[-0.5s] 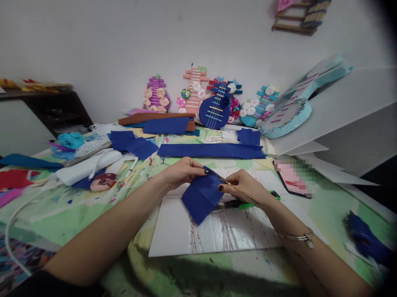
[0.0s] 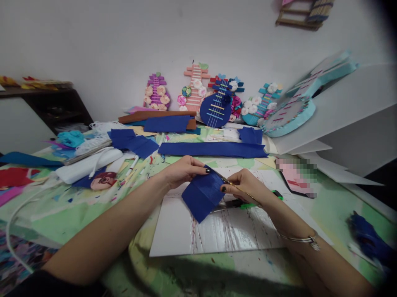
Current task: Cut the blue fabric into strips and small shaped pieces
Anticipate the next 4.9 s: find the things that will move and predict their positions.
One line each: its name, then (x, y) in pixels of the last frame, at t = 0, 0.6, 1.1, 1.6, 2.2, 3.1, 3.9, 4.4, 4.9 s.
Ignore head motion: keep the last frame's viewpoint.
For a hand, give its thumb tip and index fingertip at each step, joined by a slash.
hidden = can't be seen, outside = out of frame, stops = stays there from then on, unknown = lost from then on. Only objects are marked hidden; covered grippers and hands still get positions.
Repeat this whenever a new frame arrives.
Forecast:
gold-handled scissors: (232, 184) (234, 175) (232, 176) (235, 180) (236, 172) (234, 175) (227, 180) stops
rectangular blue fabric piece: (203, 195) (207, 191) (206, 169) (215, 196) (209, 176) (203, 177) (199, 169) stops
left hand: (211, 173)/(212, 176) (211, 169)/(212, 171) (202, 156)/(201, 151) (217, 180)/(223, 165) (217, 171)/(214, 165) (213, 171)/(212, 169) (206, 160)/(204, 160) stops
right hand: (220, 191)/(237, 195) (223, 179)/(235, 188) (218, 179)/(222, 182) (228, 187)/(229, 186) (226, 172)/(225, 173) (224, 178)/(228, 185) (218, 182)/(224, 192) stops

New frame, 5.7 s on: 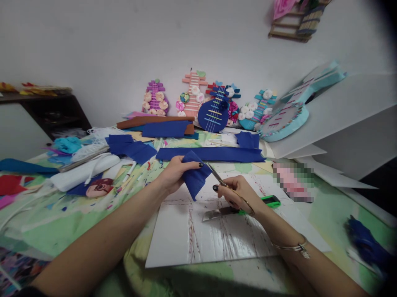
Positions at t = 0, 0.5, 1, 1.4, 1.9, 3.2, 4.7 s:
rectangular blue fabric piece: (195, 175) (197, 178) (199, 181) (199, 182) (199, 181) (204, 187) (204, 193)
left hand: (203, 166)/(201, 165) (205, 169)/(203, 167) (208, 173)/(207, 171) (208, 173)/(206, 171) (208, 172)/(207, 170) (211, 174)/(210, 173) (208, 175)/(209, 174)
right hand: (215, 187)/(221, 198) (215, 188)/(221, 199) (214, 188)/(220, 199) (213, 187)/(221, 200) (213, 187)/(221, 199) (218, 189)/(222, 194) (221, 196)/(225, 201)

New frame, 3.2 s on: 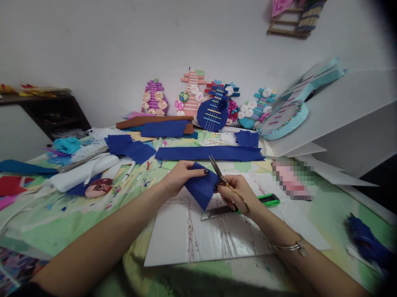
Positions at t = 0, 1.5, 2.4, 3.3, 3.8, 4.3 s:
rectangular blue fabric piece: (202, 186) (203, 192) (199, 193) (201, 194) (203, 195) (205, 196)
right hand: (217, 188)/(220, 193) (219, 195)/(223, 200) stops

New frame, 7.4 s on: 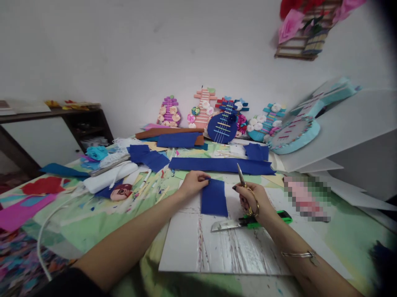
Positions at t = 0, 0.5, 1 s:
left hand: (209, 181)/(212, 179) (153, 152)/(133, 144) unknown

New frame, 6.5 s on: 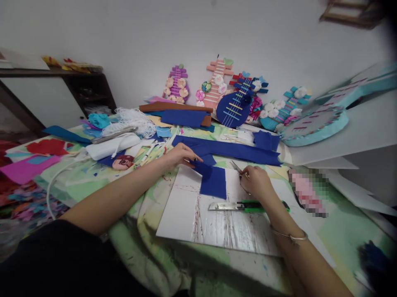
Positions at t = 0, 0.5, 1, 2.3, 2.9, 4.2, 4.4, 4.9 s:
gold-handled scissors: (241, 174) (243, 176) (246, 178) (243, 176) (240, 182) (234, 182) stops
jagged blue fabric scrap: (202, 168) (206, 172) (221, 173) (212, 176) (213, 183) (208, 182) stops
left hand: (195, 160)/(198, 161) (203, 159)/(203, 159) (222, 162)/(219, 158) (220, 173)/(219, 169) (221, 182)/(222, 177) (215, 175)/(211, 167) stops
right hand: (244, 176)/(242, 174) (245, 183)/(250, 176) (248, 184)/(250, 176) (234, 178)/(235, 177) (226, 182)/(232, 180) (228, 190)/(231, 189) (227, 191)/(229, 188) (226, 193)/(227, 187)

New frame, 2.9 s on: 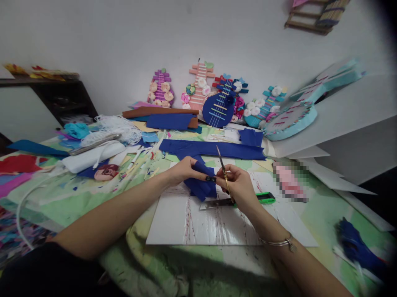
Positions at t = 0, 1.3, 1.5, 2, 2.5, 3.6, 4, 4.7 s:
left hand: (209, 179)/(210, 174) (203, 173)/(198, 166) (202, 173)/(198, 166) (202, 175)/(198, 167) stops
right hand: (213, 179)/(219, 176) (216, 186)/(219, 185) (215, 187)/(218, 184) (214, 189)/(216, 184) (214, 189)/(216, 184) (214, 189)/(217, 187) stops

